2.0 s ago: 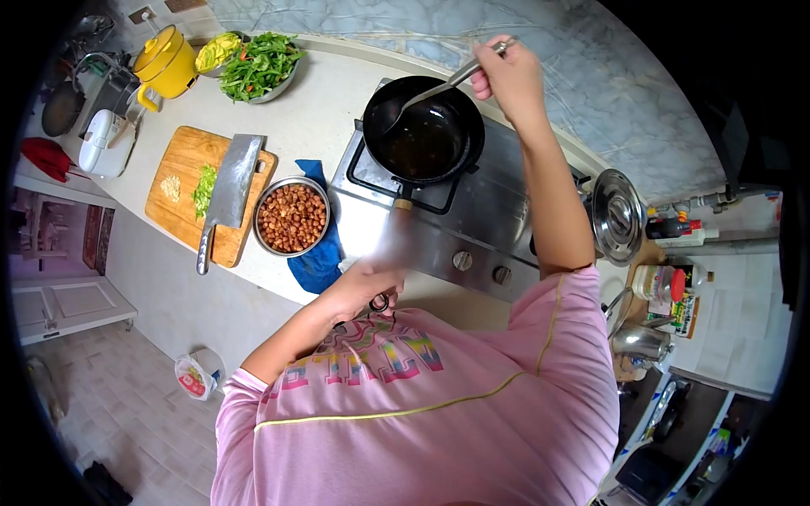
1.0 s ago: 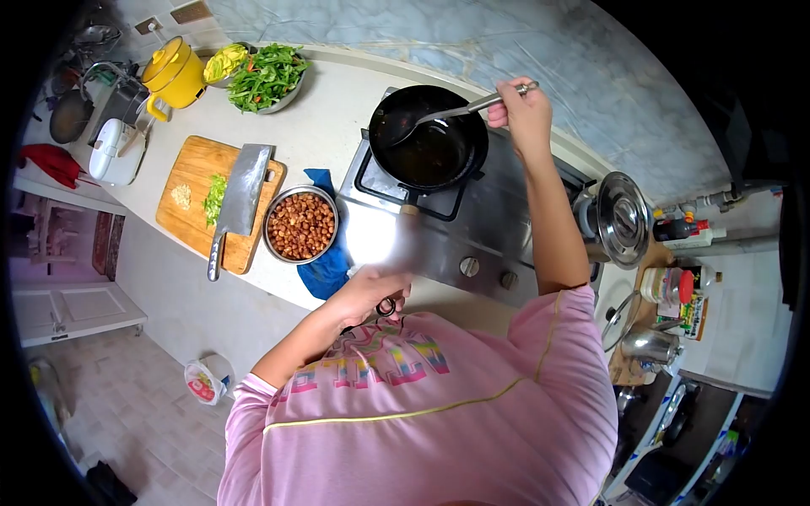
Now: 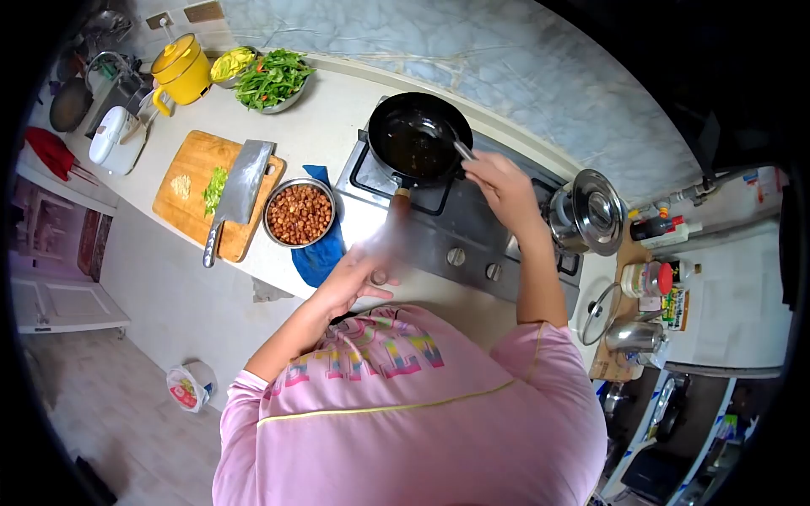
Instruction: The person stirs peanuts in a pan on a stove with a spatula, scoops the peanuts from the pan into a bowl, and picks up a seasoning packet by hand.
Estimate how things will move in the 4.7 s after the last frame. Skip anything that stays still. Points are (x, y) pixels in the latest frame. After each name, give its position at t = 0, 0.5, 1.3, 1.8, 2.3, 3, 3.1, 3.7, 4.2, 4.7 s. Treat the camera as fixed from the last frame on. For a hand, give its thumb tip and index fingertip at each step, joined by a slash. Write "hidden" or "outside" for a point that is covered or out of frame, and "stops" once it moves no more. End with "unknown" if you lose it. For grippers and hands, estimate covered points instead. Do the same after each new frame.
metal spatula: (456, 143) (454, 139) (450, 171) (479, 163) (436, 178) stops
steel bowl of peanuts: (300, 214) (300, 214) (300, 214) (300, 214) (300, 214) (299, 214) (299, 213) (300, 241) (371, 323) (527, 411)
left hand: (383, 251)/(383, 233) (384, 272)/(386, 252) (376, 280)/(374, 256) (322, 275)/(325, 256) (251, 250)/(256, 240) (267, 211)/(273, 201) (269, 207)/(276, 197) (264, 234)/(271, 216) (335, 311)/(349, 293) (504, 406)/(514, 385)
right hand: (473, 178)/(470, 164) (467, 174)/(467, 162) (469, 203)/(466, 191) (499, 191)/(502, 183) (450, 219)/(445, 198) (327, 234)/(334, 225) (325, 227)/(332, 217) (321, 269)/(340, 249) (391, 355)/(413, 334) (535, 429)/(550, 415)

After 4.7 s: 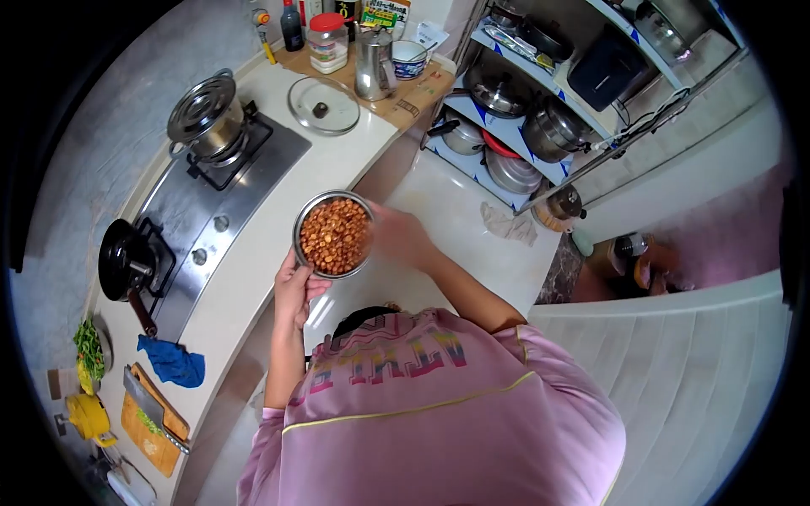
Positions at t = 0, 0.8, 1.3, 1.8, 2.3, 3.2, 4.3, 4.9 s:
steel bowl of peanuts: (335, 234) (395, 125) (392, 117) (405, 98) stops
steel oil pot with spout: (375, 63) (375, 63) (376, 54) (363, 49) stops
left hand: (309, 263)/(301, 241) (369, 152)/(360, 132) (375, 148)/(358, 135) (393, 124)/(374, 118) (397, 114)/(378, 114) stops
right hand: (369, 227)/(363, 202) (388, 62)/(384, 70) (383, 58)/(382, 71) (389, 52)/(385, 61) (429, 47)/(425, 45) (425, 42)/(425, 47) (436, 42)/(435, 47) (437, 37)/(434, 43)

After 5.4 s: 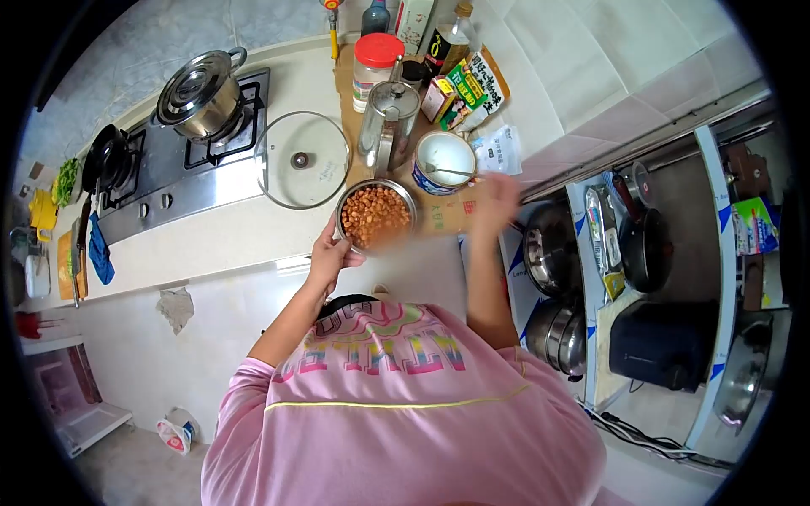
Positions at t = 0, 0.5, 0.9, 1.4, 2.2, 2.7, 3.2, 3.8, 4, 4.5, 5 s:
steel bowl of peanuts: (377, 216) (372, 223) (367, 203) (376, 191) stops
steel oil pot with spout: (389, 124) (399, 120) (405, 103) stops
white salt packet: (497, 151) (497, 151) (497, 151) (497, 151) (530, 213) (455, 238) (441, 202) (435, 207) (431, 209) (427, 192) (420, 184)
left hand: (348, 240)/(338, 211) (347, 246)/(335, 214) (342, 229)/(330, 201) (350, 210)/(332, 192) (447, 257)/(439, 201) (451, 264)/(448, 232) (344, 252)/(351, 241) (333, 246)/(340, 237) stops
right hand: (479, 170)/(485, 168) (402, 140)/(394, 143) (400, 121)/(393, 119) (507, 193)/(509, 191) (560, 226)/(550, 221) (471, 278)/(453, 245) (444, 223)/(461, 201) (442, 227)/(461, 207) (442, 226)/(462, 205) (437, 211)/(456, 194) (428, 204)/(451, 187)

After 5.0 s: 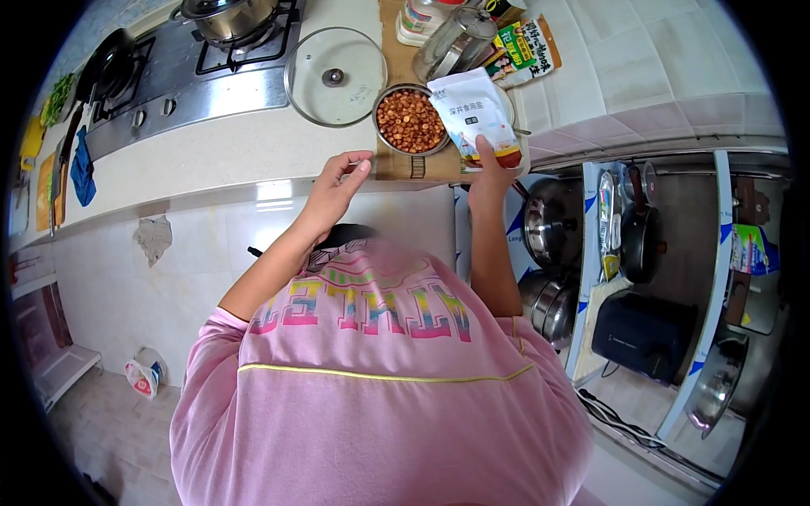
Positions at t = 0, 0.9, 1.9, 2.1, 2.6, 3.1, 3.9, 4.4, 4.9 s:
white salt packet: (475, 118) (465, 116) (490, 138) (487, 121) (465, 108) (457, 143) (451, 124) (454, 98) (477, 126)
left hand: (366, 165)/(370, 156) (366, 167)/(370, 156) (373, 169)/(376, 160) (371, 169)/(374, 160) (361, 166)/(364, 157) (360, 165)/(363, 156) (357, 168)/(360, 158) (349, 167)/(354, 158) (356, 165)/(361, 156)
right hand: (475, 140)/(496, 130) (471, 136)/(495, 128) (495, 159)/(510, 150) (491, 141)/(508, 136) (469, 129)/(490, 125) (468, 159)/(486, 152) (460, 142)/(477, 135) (458, 117)/(482, 116) (486, 143)/(502, 139)

